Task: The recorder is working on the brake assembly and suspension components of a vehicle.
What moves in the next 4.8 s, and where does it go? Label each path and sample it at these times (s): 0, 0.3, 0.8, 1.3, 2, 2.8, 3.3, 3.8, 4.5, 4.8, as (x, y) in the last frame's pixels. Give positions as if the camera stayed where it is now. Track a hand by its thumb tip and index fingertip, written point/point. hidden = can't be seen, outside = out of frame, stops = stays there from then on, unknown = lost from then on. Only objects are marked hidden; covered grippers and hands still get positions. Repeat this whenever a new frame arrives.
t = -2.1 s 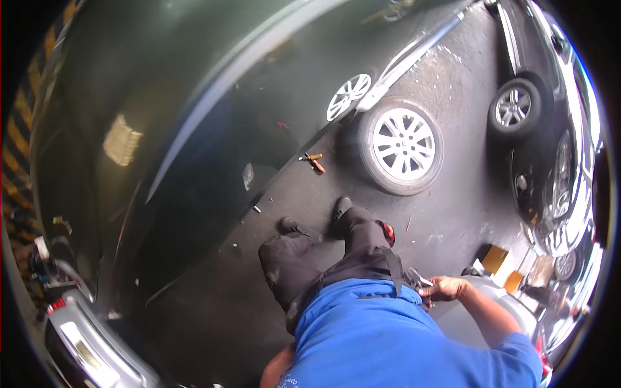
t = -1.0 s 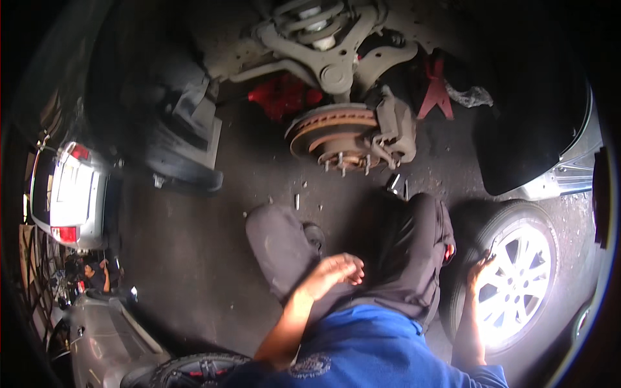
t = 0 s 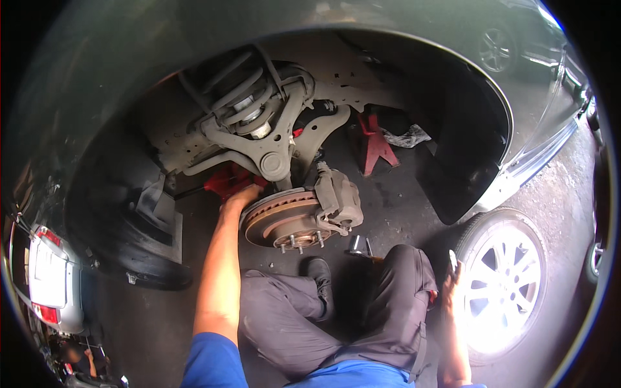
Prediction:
metal pliers: (453, 262) (397, 231) (366, 254) stops
thin sensor cable with metal bracket: hidden hidden hidden hidden (254, 185) (250, 193) (251, 194) (263, 191) (305, 152) (292, 166)
left hand: (266, 192)/(269, 186) (258, 192)/(262, 184) (268, 190)/(269, 183) (274, 187)/(272, 178) (255, 185)/(254, 176) (241, 191)/(247, 200) (249, 193)/(252, 196) (254, 202)/(256, 193) (264, 195)/(264, 186) (265, 195)/(266, 188)
right hand: (456, 276)/(465, 263) (385, 239)/(392, 237) (371, 200)/(371, 201) (344, 174)/(334, 165) (321, 167)/(310, 164) (332, 174)/(316, 154) (331, 164)/(320, 147) (314, 174)/(303, 167) (316, 158)/(309, 155) (320, 167)/(316, 170)

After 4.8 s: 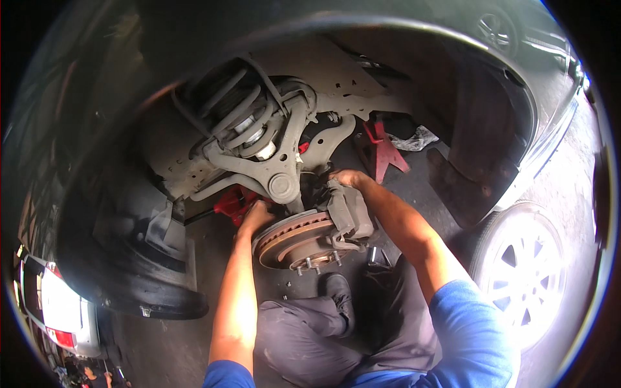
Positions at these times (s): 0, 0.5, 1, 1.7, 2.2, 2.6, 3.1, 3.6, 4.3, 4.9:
thin sensor cable with metal bracket: (312, 174) (329, 158) hidden hidden hidden hidden hidden hidden hidden hidden
left hand: (286, 206)/(286, 199) (293, 199)/(294, 187) (311, 182)/(318, 189) (265, 181)/(269, 175) (292, 178)/(298, 174) (295, 174)/(302, 171) (304, 171)/(313, 169) (303, 172)/(313, 170) (290, 172)/(294, 166) (297, 180)/(299, 170)
right hand: (343, 173)/(339, 175) (349, 176)/(344, 168) (365, 174)/(359, 170) (339, 138)/(349, 138) (354, 171)/(356, 168) (362, 173)/(363, 169) (362, 173)/(363, 168) (361, 172)/(361, 167) (381, 160)/(375, 161) (341, 178)/(339, 175)

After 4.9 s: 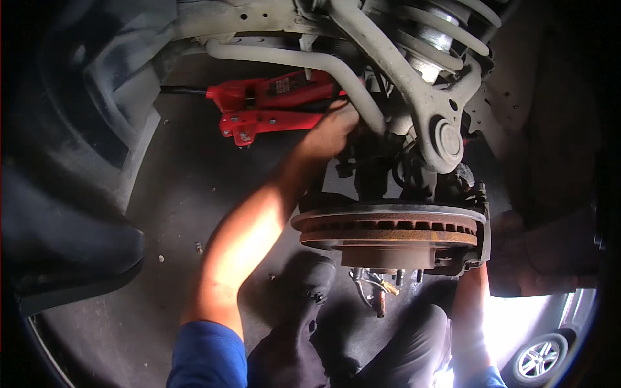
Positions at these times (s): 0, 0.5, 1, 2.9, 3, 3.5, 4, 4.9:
yellow-handled ratchet wrench: (379, 282) (379, 282) (379, 282) (379, 282) (379, 282) (413, 281) (546, 314) (492, 131)
thin sensor cable with metal bracket: hidden (407, 139) (387, 135) hidden hidden hidden hidden hidden
left hand: (365, 130)/(378, 120) (441, 196)/(450, 193) (420, 183)/(426, 180) (184, 323)/(189, 260) outside/(249, 329) (410, 360)/(412, 341) (475, 334)/(467, 296) (480, 107)/(463, 82)
right hand: (420, 167)/(400, 158) (427, 168)/(415, 155) (400, 167)/(395, 154) (384, 218)/(384, 215) (380, 242)/(378, 239) (392, 252)/(390, 249) (516, 275)/(509, 259) (419, 121)/(412, 125)

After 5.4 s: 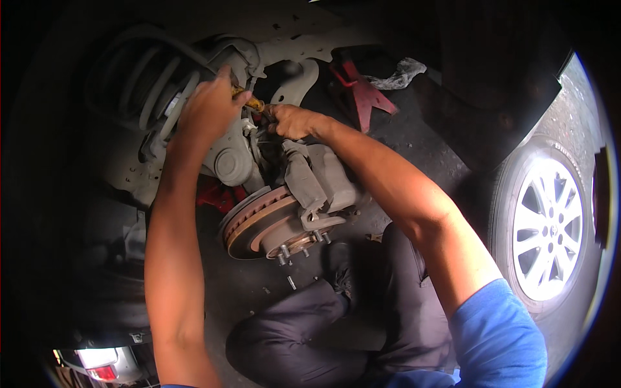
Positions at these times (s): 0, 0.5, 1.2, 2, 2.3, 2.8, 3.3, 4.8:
yellow-handled ratchet wrench: (254, 103) (234, 101) (249, 104) (262, 107) (256, 97) (245, 95) (250, 95) (250, 106)
left hand: (252, 92)/(225, 76) (222, 65)/(212, 76) (228, 73)/(239, 73) (247, 91)/(246, 86) (257, 68)/(243, 56) (255, 90)/(231, 85) (260, 105)/(237, 81) (253, 114)/(230, 90)
right hand: (268, 130)/(264, 119) (217, 83)/(225, 79) (217, 88)/(225, 93) (279, 140)/(284, 130) (263, 136)/(276, 132) (265, 125)/(268, 123) (269, 126)/(271, 123) (258, 128)/(265, 128)

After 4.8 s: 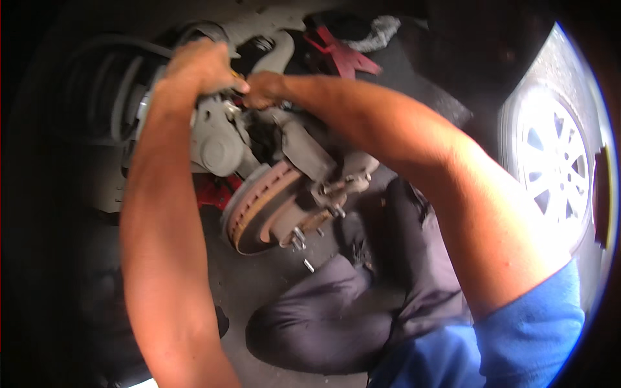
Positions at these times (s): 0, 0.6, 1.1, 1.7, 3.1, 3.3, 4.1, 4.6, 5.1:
yellow-handled ratchet wrench: (238, 80) (243, 77) (242, 77) (246, 72) (245, 66) (255, 58) (245, 69) (268, 67) (304, 73)
left hand: (242, 90)/(213, 71) (246, 87)/(218, 67) (247, 84)/(220, 66) (250, 35)/(241, 34) (205, 18)/(222, 18) (209, 10)/(228, 13) (202, 22)/(213, 38) (257, 60)/(236, 56) (203, 133)/(199, 131)
right hand: (248, 108)/(256, 106) (251, 101)/(255, 95) (251, 101)/(254, 93) (259, 98)/(263, 91) (249, 87)/(261, 85) (261, 83)/(273, 81) (251, 94)/(263, 90) (282, 80)/(280, 81) (292, 44)/(280, 45)

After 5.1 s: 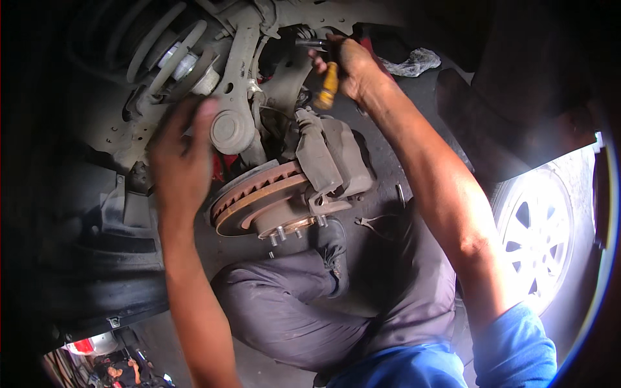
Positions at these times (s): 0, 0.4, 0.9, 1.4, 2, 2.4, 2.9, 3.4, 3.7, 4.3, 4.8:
yellow-handled ratchet wrench: (330, 76) (330, 91) (302, 94) (294, 48) (260, 74) (271, 50) (270, 57) (280, 52) (275, 52) (284, 50) (271, 61)
left hand: (215, 106)/(210, 101) (180, 138)/(189, 145) (188, 139)/(190, 145) (316, 60)/(301, 27) (254, 82)/(253, 69) (266, 18)/(257, 16) (275, 15)/(266, 20) (300, 9)/outside (298, 5)/(285, 5) (312, 19)/(298, 15) (294, 39)/(274, 25)
right hand: (329, 43)/(317, 40) (282, 59)/(289, 53) (271, 85)/(276, 79) (311, 11)/(300, 9) (278, 60)/(267, 72) (287, 72)/(275, 85) (275, 63)/(273, 98) (265, 85)/(264, 91) (269, 88)/(269, 92) (273, 81)/(280, 91) (269, 83)/(277, 88)

